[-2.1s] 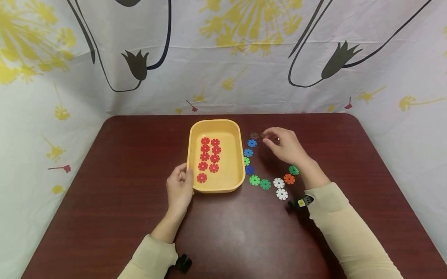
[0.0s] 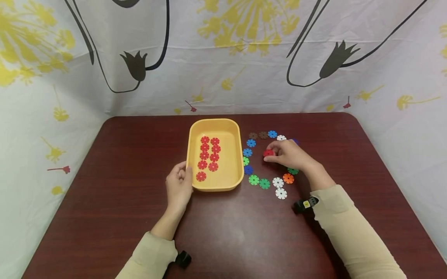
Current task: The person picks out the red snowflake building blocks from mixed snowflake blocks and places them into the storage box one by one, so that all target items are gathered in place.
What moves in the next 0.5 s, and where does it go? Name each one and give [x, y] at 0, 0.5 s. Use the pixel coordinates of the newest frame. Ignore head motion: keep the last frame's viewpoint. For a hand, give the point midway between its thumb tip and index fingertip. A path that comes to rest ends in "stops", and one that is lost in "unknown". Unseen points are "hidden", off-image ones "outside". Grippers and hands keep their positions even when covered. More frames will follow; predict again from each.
red snowflake block: [269, 154] [237, 151]
right hand: [269, 156] [237, 154]

